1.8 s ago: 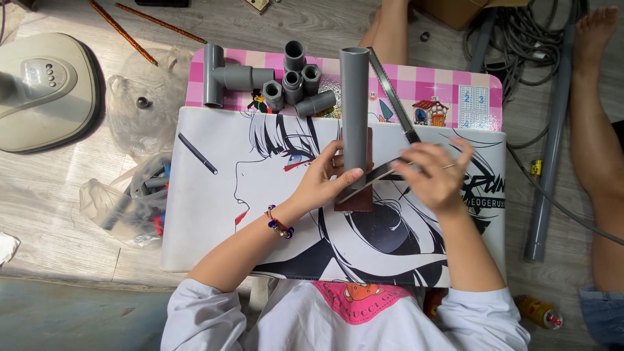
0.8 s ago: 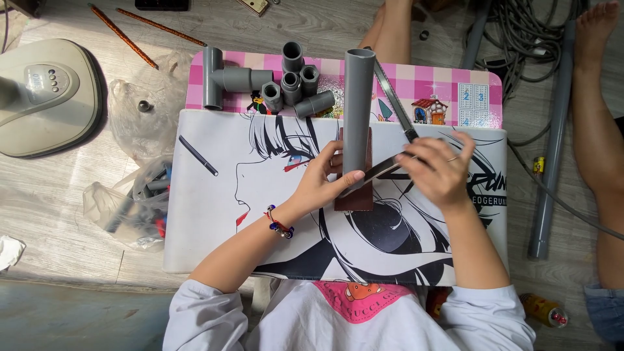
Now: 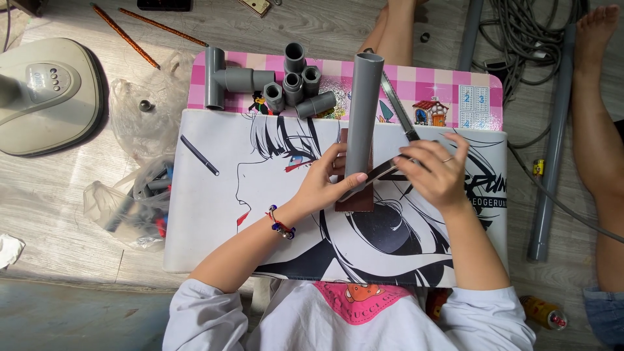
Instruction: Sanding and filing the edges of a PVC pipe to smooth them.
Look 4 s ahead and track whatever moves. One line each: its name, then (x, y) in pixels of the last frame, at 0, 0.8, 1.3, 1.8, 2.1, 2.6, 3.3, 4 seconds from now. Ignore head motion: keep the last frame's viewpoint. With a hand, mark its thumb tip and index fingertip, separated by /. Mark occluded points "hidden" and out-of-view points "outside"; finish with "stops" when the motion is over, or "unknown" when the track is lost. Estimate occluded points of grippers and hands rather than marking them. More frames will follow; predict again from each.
right hand: (400, 158)/(395, 159) (395, 159)/(393, 160) (400, 156)/(400, 156) (395, 158)/(395, 158) (409, 152)/(409, 153) (399, 159)/(398, 159) (394, 162)/(392, 161) (394, 162)/(392, 162)

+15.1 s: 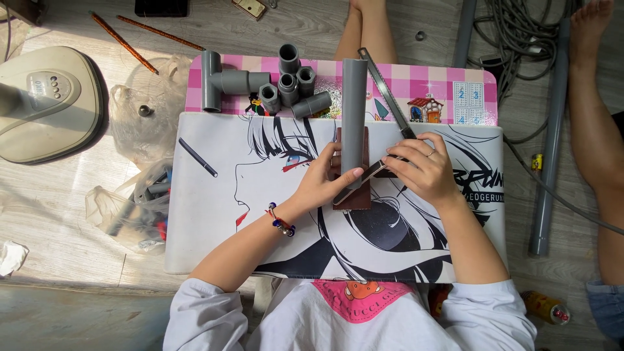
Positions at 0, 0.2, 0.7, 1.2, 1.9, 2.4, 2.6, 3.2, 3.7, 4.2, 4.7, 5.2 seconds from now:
right hand: (385, 160)/(384, 159) (385, 160)/(384, 159) (385, 160)/(383, 159) (383, 160)/(383, 159) (383, 161)/(382, 161) (384, 162)/(382, 161) (384, 161)/(382, 161) (382, 162)/(381, 162) (384, 162)/(382, 160) (387, 160)/(384, 160) (374, 166)/(373, 166) (375, 168)/(375, 168)

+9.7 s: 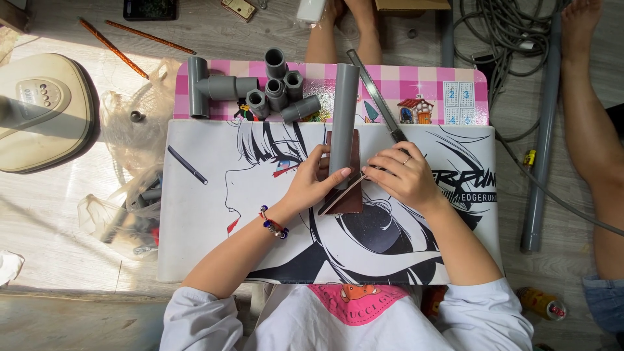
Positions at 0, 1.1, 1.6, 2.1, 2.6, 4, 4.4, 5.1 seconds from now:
right hand: (366, 171)/(365, 169) (366, 172)/(365, 171) (365, 171)/(365, 170) (365, 175)/(365, 174) (382, 160)/(382, 159) (385, 158)/(384, 156) (387, 155)/(387, 153) (382, 159)/(382, 157)

